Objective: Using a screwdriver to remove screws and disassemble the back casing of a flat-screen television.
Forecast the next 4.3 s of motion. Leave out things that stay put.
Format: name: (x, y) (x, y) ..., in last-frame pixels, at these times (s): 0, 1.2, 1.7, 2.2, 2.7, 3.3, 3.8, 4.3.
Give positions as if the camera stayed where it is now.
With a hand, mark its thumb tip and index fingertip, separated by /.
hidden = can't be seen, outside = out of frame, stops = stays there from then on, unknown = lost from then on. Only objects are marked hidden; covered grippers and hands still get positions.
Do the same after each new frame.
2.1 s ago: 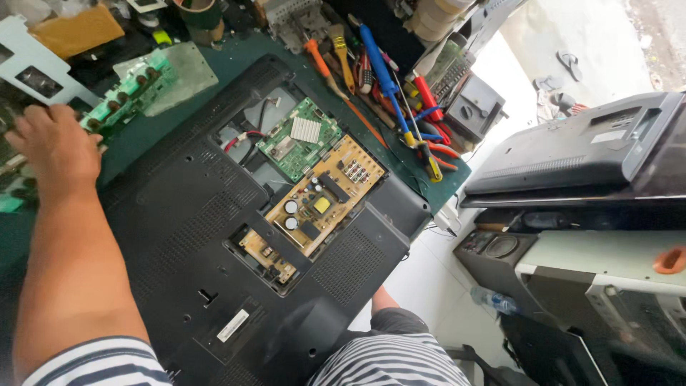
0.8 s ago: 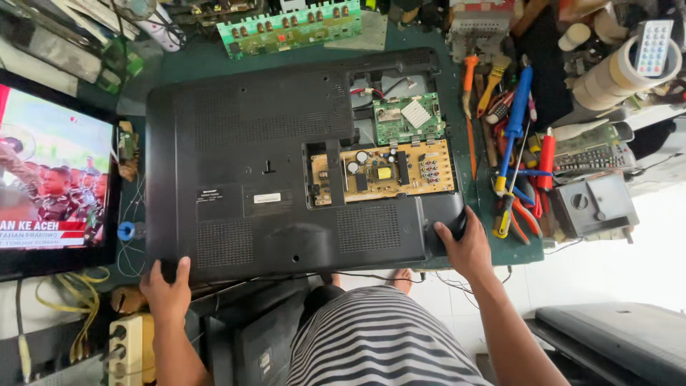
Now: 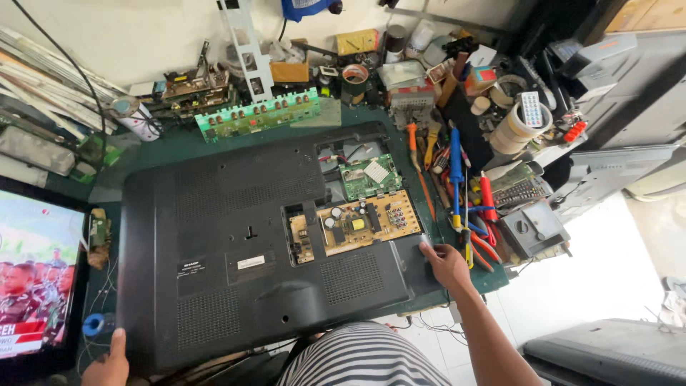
black TV back cover: (268, 236) (250, 175) (248, 171) (249, 180) (240, 178) (250, 170) (247, 173) (243, 188)
small green circuit board: hidden (176, 260) (176, 260) (176, 260) (176, 260) (188, 256) (207, 254) outside
left hand: (119, 325)/(118, 371) outside outside/(26, 272) outside/(52, 258) outside/(25, 252) (193, 265)/(170, 262) (211, 259)/(203, 255) outside
right hand: (423, 244)/(432, 251) (473, 163)/(465, 168) (471, 157)/(471, 166) (433, 188)/(477, 168) (286, 231)/(288, 191) (285, 223)/(287, 179) (286, 228)/(292, 184) (287, 239)/(295, 196)

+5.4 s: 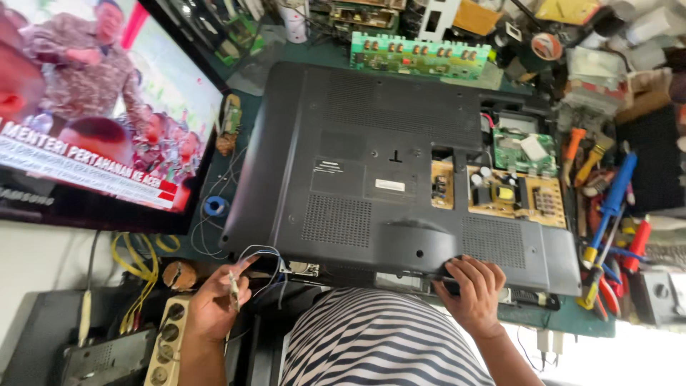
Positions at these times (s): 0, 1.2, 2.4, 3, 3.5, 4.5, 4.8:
small green circuit board: (233, 289) (306, 279) (542, 309) (512, 326) (553, 342) (672, 283) (672, 283)
left hand: (229, 285)/(237, 271) (298, 277)/(316, 266) (492, 296)/(485, 280) (518, 340)/(506, 325) (558, 356)/(546, 333) (458, 350)/(447, 328) (439, 350)/(428, 331)
right hand: (432, 278)/(449, 265) (445, 293)/(451, 282) (579, 334)/(567, 346) (589, 360)/(572, 365) (608, 375)/(591, 367) (685, 307)/(681, 313) (665, 304)/(676, 313)

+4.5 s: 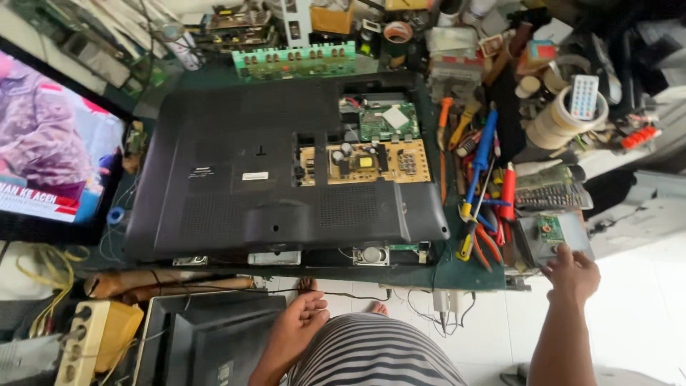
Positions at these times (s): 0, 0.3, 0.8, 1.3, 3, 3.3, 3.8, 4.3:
black TV back cover: (281, 163) (281, 163) (279, 166) (295, 175) (268, 138) (268, 153) (266, 155) (286, 169)
left hand: (325, 313)/(324, 297) (309, 316)/(308, 302) (163, 254)/(158, 247) (135, 232)/(149, 263) (75, 197)/(80, 191) (81, 222)/(98, 214) (77, 223)/(110, 222) (134, 242)/(148, 243)
right hand: (562, 246)/(568, 254) (552, 248)/(568, 255) (445, 226)/(453, 221) (447, 224)/(454, 215) (516, 179)/(503, 177) (496, 213)/(496, 210) (492, 207)/(489, 204) (464, 235)/(464, 235)

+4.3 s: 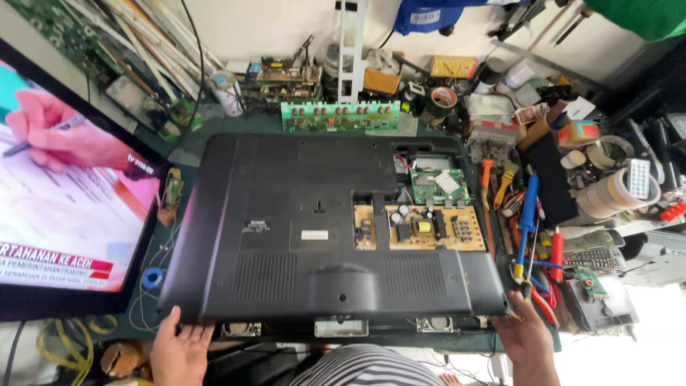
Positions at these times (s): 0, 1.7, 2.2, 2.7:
long green circuit board: (341, 116) (296, 85) (408, 201) (461, 280)
left hand: (176, 308)/(184, 307) (330, 93)/(328, 96) (362, 217)/(360, 210) (423, 292)/(420, 267)

